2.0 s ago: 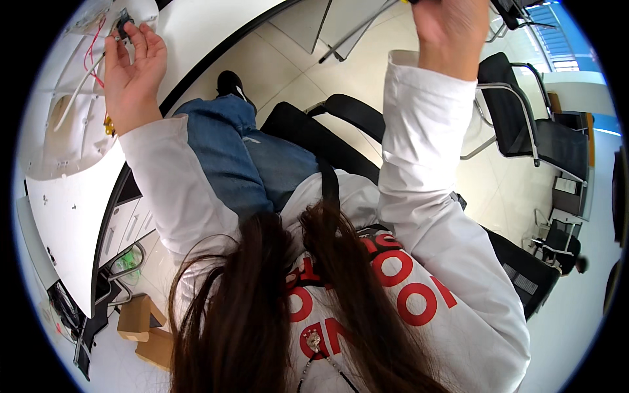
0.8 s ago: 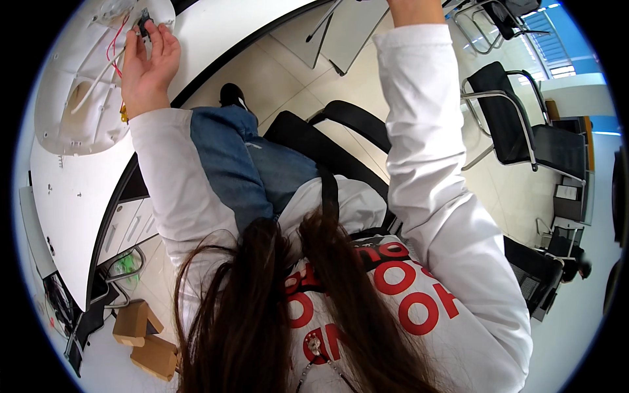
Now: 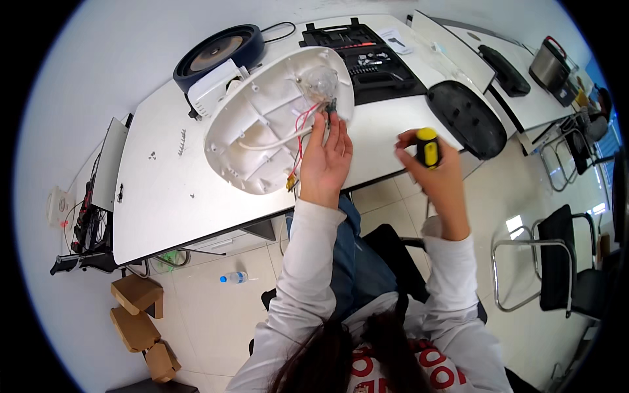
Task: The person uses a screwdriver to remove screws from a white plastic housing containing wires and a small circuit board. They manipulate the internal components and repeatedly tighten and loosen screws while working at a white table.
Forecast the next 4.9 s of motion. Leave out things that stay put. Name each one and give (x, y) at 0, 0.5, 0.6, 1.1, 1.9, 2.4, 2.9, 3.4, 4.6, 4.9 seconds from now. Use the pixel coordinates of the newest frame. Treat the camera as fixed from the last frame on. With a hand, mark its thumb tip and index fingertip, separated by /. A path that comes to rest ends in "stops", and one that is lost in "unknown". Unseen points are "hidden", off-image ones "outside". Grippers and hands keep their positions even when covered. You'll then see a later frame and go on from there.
black and yellow screwdriver: (428, 153) (352, 125) (346, 126) (366, 123) (369, 104) stops
small silver screw: hidden hidden hidden (341, 122) (341, 107) (341, 105) (340, 105) (341, 106) (341, 106) hidden
left hand: (317, 116)/(323, 115) (315, 120)/(327, 116) (313, 121)/(327, 116) (318, 121)/(329, 117) (323, 126)/(330, 113) (325, 127)/(333, 113) (326, 127)/(333, 113) (328, 129)/(334, 114) (334, 133)/(342, 118) (333, 126)/(345, 110)
right hand: (399, 151)/(404, 140) (332, 129)/(341, 118) (331, 128)/(339, 116) (347, 124)/(353, 116) (346, 110)/(354, 104) stops

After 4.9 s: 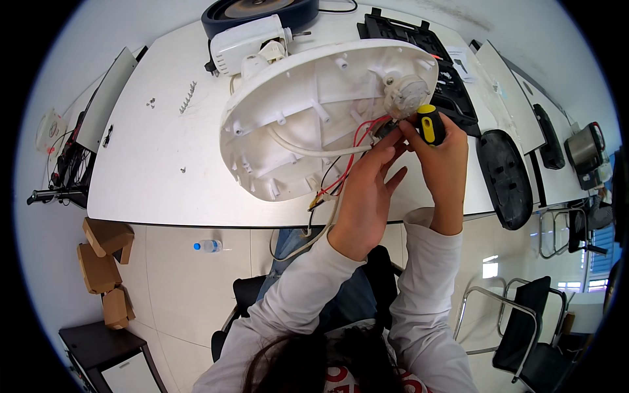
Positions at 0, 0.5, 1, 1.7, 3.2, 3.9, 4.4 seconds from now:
black and yellow screwdriver: (430, 128) (431, 129) (472, 148) (496, 210) (470, 199) (462, 202) (462, 203)
right hand: (403, 125)/(410, 121) (404, 128)/(411, 122) (447, 139)/(454, 139) (530, 244)/(519, 223) (494, 231)/(509, 223) (478, 243)/(498, 229) (470, 252)/(496, 234)

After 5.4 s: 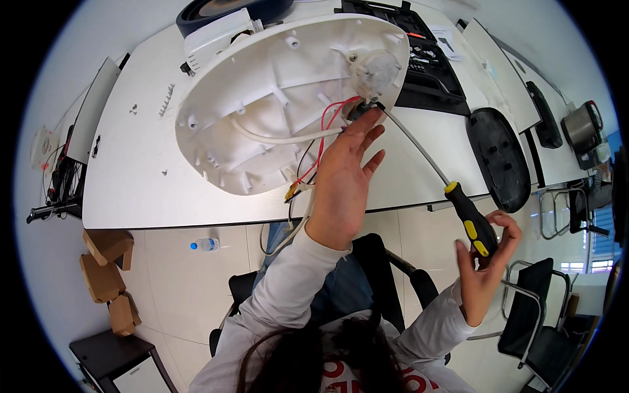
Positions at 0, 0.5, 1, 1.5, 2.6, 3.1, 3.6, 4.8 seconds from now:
small black wired switch: (358, 111) (359, 110) (359, 110) (368, 120) (366, 109) (367, 107) (364, 106) (440, 212)
left hand: (356, 134)/(374, 111) (360, 141)/(375, 115) (363, 144)/(374, 116) (353, 136)/(370, 110) (354, 138)/(369, 114) (360, 143)/(372, 117) (358, 143)/(372, 117) (411, 286)/(428, 274)
right hand: (460, 241)/(490, 216) (465, 239)/(492, 216) (475, 234)/(483, 220) (471, 233)/(498, 211) (465, 240)/(495, 221) (459, 246)/(499, 216) (477, 232)/(487, 213) (479, 227)/(489, 201)

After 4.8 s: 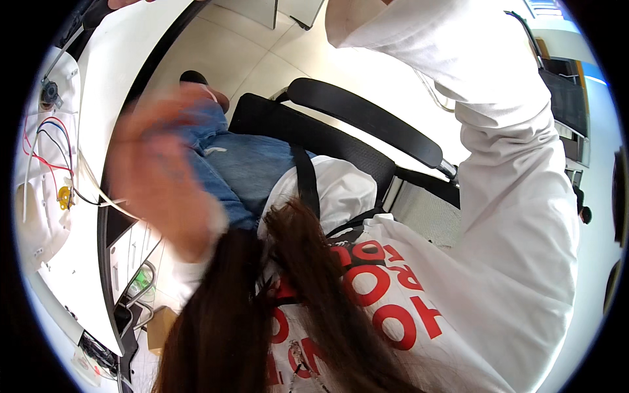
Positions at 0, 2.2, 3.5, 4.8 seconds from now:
black and yellow screwdriver: hidden hidden outside (120, 15)
left hand: (183, 144)/(203, 100) (319, 318)/(337, 276) (229, 201)/(225, 198) (72, 93)/(76, 67)

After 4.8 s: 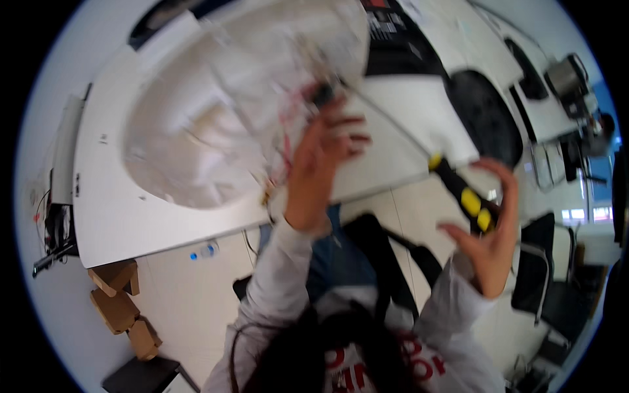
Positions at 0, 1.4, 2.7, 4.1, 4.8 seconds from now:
black and yellow screwdriver: (434, 161) (450, 138) (503, 170) (450, 130) (457, 141)
small silver screw: hidden hidden hidden (128, 137) (138, 180)
left hand: (346, 136)/(344, 102) (340, 132)/(341, 97) (381, 140)/(385, 132) (130, 142)/(124, 138) (108, 148)/(108, 146)
right hand: (458, 201)/(481, 171) (483, 202)/(507, 168) (501, 198)/(491, 181) (453, 174)/(438, 158) (458, 180)/(438, 157)

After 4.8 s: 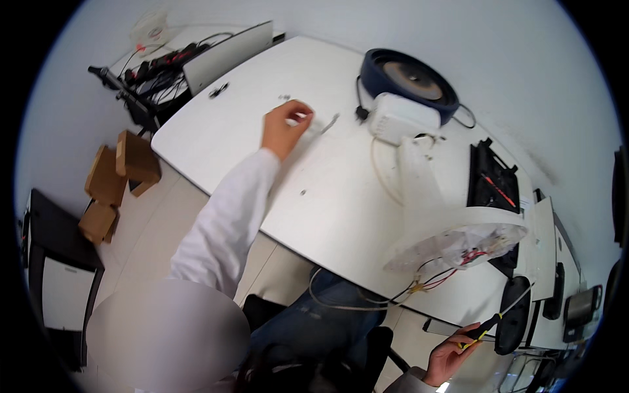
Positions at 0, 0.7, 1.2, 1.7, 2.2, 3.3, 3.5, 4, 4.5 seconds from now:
black and yellow screwdriver: (495, 318) (386, 329) (384, 328) (382, 329) (376, 337) (446, 340) (441, 342) (445, 337) (462, 329)
small silver screw: (332, 183) (349, 278) (340, 272) (341, 270) (349, 272) (443, 270) (435, 271) (441, 267) (443, 262)
left hand: (306, 119)/(306, 117) (325, 266)/(332, 260) (330, 265)/(337, 260) (334, 263)/(338, 261) (340, 270)/(346, 268) (452, 295)/(455, 271) (446, 294)/(447, 268) (446, 293)/(446, 263) (446, 293)/(447, 262)
right hand: (480, 340)/(480, 321) (389, 347)/(406, 327) (387, 346)/(405, 325) (386, 346)/(406, 327) (375, 354)/(396, 334) (436, 361)/(455, 350) (435, 361)/(454, 351) (436, 356)/(456, 346) (456, 349)/(474, 336)

